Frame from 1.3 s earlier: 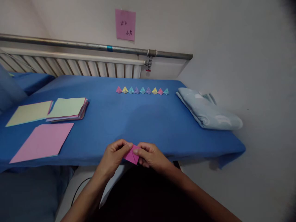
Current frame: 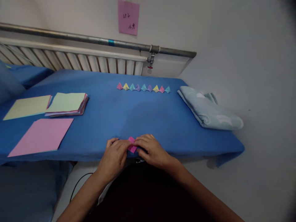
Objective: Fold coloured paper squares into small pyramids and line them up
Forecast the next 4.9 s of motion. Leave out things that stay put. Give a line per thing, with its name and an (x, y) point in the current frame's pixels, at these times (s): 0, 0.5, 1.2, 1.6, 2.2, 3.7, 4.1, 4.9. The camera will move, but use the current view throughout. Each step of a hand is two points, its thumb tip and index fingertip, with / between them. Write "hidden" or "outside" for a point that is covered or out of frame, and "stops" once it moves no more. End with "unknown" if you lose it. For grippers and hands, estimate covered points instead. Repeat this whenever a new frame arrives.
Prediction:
left hand: (125, 149)/(134, 144) (128, 151)/(131, 145) (128, 147)/(131, 145) (128, 145)/(129, 145) (128, 142)/(127, 144) (125, 142)/(123, 142) (126, 146)/(135, 143) (132, 139)/(135, 141)
right hand: (137, 149)/(131, 146) (136, 150)/(132, 147) (136, 147)/(134, 146) (137, 144)/(135, 144) (137, 139)/(136, 143) (136, 140)/(139, 141) (136, 140)/(139, 141) (145, 138)/(146, 136)

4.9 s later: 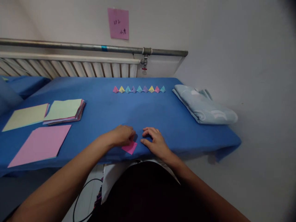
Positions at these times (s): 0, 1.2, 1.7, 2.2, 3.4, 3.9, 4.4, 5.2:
magenta folded paper: (130, 147) (131, 138) (130, 144) (129, 146) (130, 143) stops
left hand: (129, 141)/(132, 143) (130, 139)/(130, 138) (127, 147)/(131, 146) (125, 149)/(128, 147) (127, 142)/(124, 145) (127, 141)/(123, 144) (127, 142)/(123, 144) (125, 149)/(132, 145)
right hand: (142, 139)/(143, 137) (132, 141)/(131, 141) (133, 145)/(129, 142) (134, 151)/(131, 146) (134, 142)/(135, 145) stops

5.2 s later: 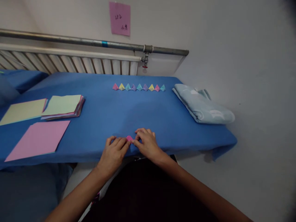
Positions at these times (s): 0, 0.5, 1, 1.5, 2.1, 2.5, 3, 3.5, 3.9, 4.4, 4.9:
magenta folded paper: (129, 139) (129, 141) (127, 139) (127, 139) (124, 143) (122, 146) (120, 143) (121, 142) (122, 143) (123, 141) (126, 138)
left hand: (124, 146)/(131, 141) (121, 149)/(131, 141) (119, 153)/(128, 142) (115, 152)/(122, 143) (112, 160)/(115, 153) (123, 155)/(125, 155) (121, 146)/(122, 140) (122, 146)/(123, 139) (121, 145)/(123, 140) (122, 143)/(125, 138) (124, 140)/(125, 137)
right hand: (132, 139)/(136, 141) (134, 145)/(132, 138) (131, 154)/(126, 141) (133, 152)/(126, 142) (129, 151)/(123, 147) (127, 152)/(122, 151) (126, 147)/(120, 145) (125, 147)/(121, 143) (125, 147)/(123, 144) (127, 142)/(122, 141) (130, 138)/(125, 137)

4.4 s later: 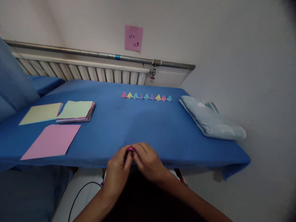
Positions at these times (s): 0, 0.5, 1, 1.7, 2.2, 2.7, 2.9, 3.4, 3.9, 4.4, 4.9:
magenta folded paper: (131, 149) (134, 146) (133, 148) (132, 148) (133, 152) (132, 155) (131, 154) (132, 155) (132, 159) (131, 156) (134, 151)
left hand: (130, 152)/(133, 146) (132, 149)/(133, 146) (131, 148)/(132, 146) (131, 150)/(127, 145) (132, 154)/(131, 149) (132, 152)/(132, 155) (131, 151)/(129, 156) (131, 150)/(129, 158) (133, 150)/(130, 158) (133, 148)/(130, 155) (130, 156)/(135, 153)
right hand: (135, 152)/(130, 149) (138, 147)/(133, 145) (136, 147)/(134, 146) (133, 152)/(132, 151) (135, 155)/(134, 158) (131, 159)/(135, 163) (131, 159)/(136, 164) (131, 160)/(134, 164) (135, 154)/(135, 159) (136, 159)/(132, 159) (138, 158)/(133, 156)

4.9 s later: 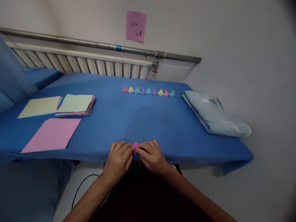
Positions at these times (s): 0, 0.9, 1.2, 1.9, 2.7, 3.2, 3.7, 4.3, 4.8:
left hand: (131, 151)/(137, 148) (133, 151)/(136, 149) (133, 151)/(136, 150) (134, 149)/(135, 149) (134, 146)/(132, 147) (133, 144)/(132, 147) (132, 144)/(130, 148) (131, 156)/(140, 150) (132, 157)/(140, 149)
right hand: (139, 153)/(134, 151) (140, 154)/(136, 149) (140, 152)/(136, 149) (140, 149)/(139, 150) (139, 145)/(140, 149) (140, 144)/(141, 149) (139, 144)/(142, 148) stops

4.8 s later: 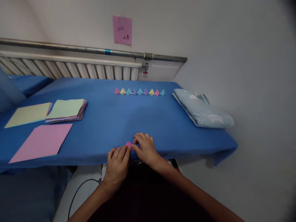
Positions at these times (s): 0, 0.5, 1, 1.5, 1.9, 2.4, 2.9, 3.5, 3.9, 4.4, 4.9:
magenta folded paper: (129, 146) (131, 149) (126, 148) (131, 139) (130, 141) (128, 148) stops
left hand: (126, 156)/(132, 148) (128, 143)/(131, 146) (126, 147)/(126, 145) (131, 139)/(126, 136) (126, 140)/(128, 142) (124, 153)/(129, 149) (125, 151)/(128, 149) (125, 146)/(125, 148) (125, 144)/(123, 149) (125, 149)/(129, 147) (123, 156)/(131, 149)
right hand: (133, 143)/(134, 145) (139, 141)/(138, 141) (140, 141)/(139, 140) (131, 143)/(134, 147) (134, 141)/(133, 144) (132, 153)/(129, 150) (132, 149)/(130, 150) (130, 145)/(133, 149) (131, 145)/(133, 149) (130, 143)/(133, 147) (134, 153)/(129, 148)

